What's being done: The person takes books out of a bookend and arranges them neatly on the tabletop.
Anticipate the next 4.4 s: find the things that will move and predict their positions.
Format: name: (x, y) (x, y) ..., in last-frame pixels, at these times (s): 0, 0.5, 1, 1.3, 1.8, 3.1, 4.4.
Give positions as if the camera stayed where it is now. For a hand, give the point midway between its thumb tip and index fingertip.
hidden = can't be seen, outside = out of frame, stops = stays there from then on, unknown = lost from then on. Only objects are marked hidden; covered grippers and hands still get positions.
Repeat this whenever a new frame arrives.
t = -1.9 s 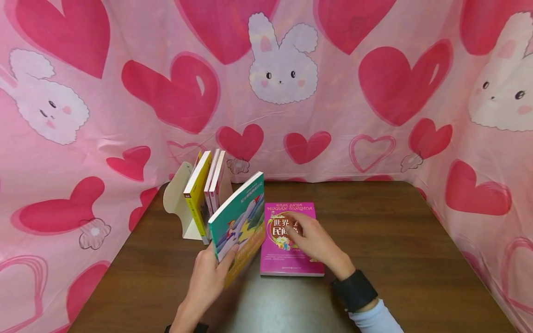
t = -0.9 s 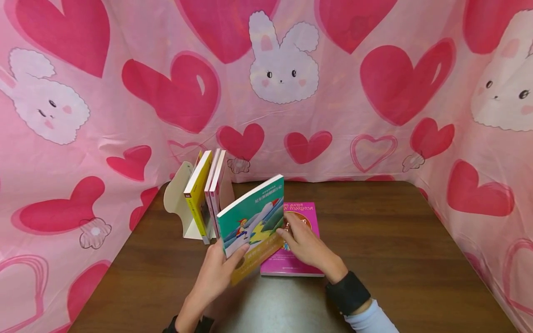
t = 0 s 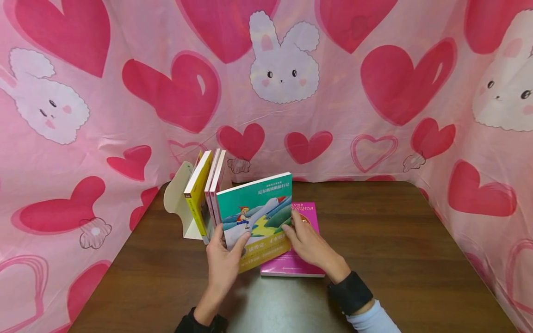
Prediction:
teal and yellow illustrated book: (257, 221) (258, 220) (264, 220) (265, 222) (270, 221) (277, 223) (287, 229)
left hand: (241, 228) (238, 226) (238, 227) (238, 226) (241, 227) (249, 223) (261, 225)
right hand: (282, 222) (285, 221) (290, 220) (291, 221) (293, 221) (301, 220) (309, 226)

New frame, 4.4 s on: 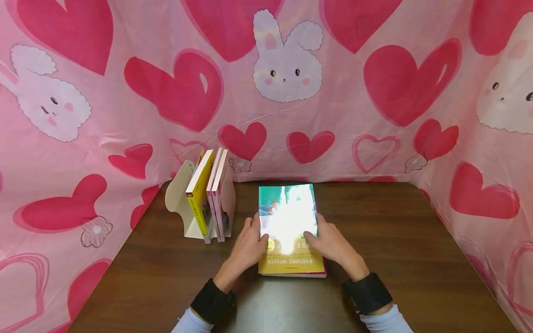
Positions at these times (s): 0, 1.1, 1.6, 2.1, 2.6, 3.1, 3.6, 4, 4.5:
left hand: (262, 224) (269, 229) stops
right hand: (311, 226) (315, 233) (315, 236) stops

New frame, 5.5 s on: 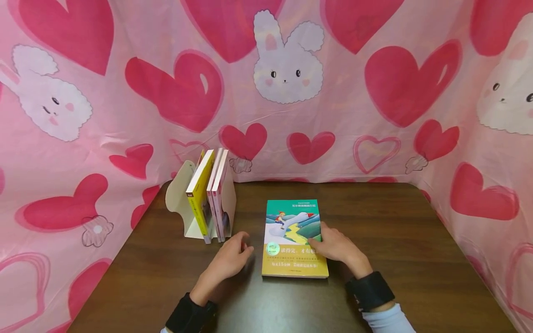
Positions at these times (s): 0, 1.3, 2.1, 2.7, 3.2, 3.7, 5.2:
left hand: (251, 246) (200, 221) (202, 213) stops

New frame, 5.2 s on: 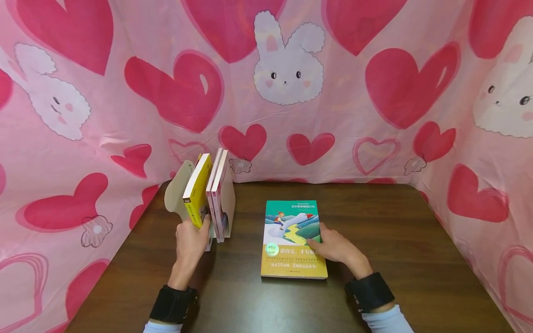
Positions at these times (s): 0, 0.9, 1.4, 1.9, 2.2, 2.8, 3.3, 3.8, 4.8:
thick yellow book: (198, 196) (195, 200) (193, 202) (192, 205) (191, 207) (190, 212) (188, 218) (188, 223) (188, 232)
left hand: (203, 216) (200, 219) (198, 222) (197, 225) (196, 227) (193, 234) (191, 242) (190, 248) (188, 257)

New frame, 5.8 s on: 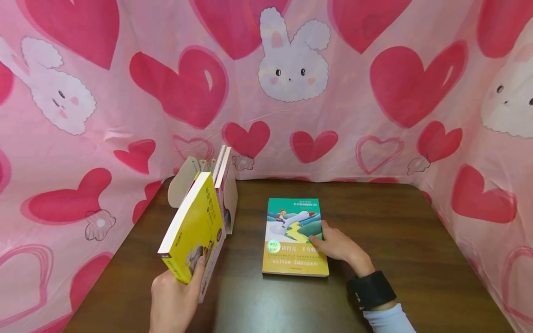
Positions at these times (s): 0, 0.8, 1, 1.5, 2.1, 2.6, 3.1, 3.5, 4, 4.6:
thick yellow book: (197, 232) (207, 231) (210, 231) (216, 227) (227, 221) (236, 220) (242, 218) (248, 218) (253, 218) (262, 217)
left hand: (197, 258) (208, 256) (212, 255) (218, 253) (229, 250) (236, 248) (242, 245) (247, 243) (251, 240) (258, 238)
right hand: (317, 233) (319, 231) (320, 228) (321, 226) (321, 225) (322, 223) (318, 216) (312, 217) (308, 218) (303, 219)

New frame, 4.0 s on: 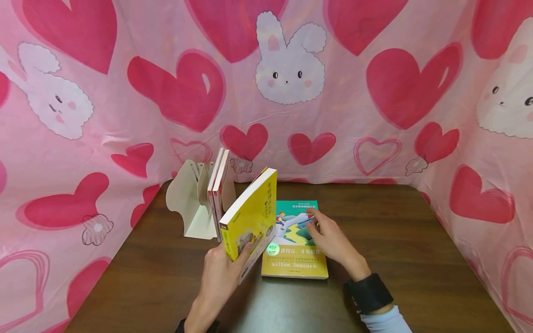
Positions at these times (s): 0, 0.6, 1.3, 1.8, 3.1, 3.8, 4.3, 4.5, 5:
thick yellow book: (252, 220) (260, 220) (266, 222) (270, 223) (274, 223) (276, 225) (278, 223) (279, 223) (283, 222)
left hand: (249, 243) (256, 241) (262, 240) (264, 241) (262, 228) (259, 225) (254, 223) (254, 221) (256, 217)
right hand: (306, 220) (301, 221) (296, 218) (293, 220) (295, 223) (296, 223) (298, 222) stops

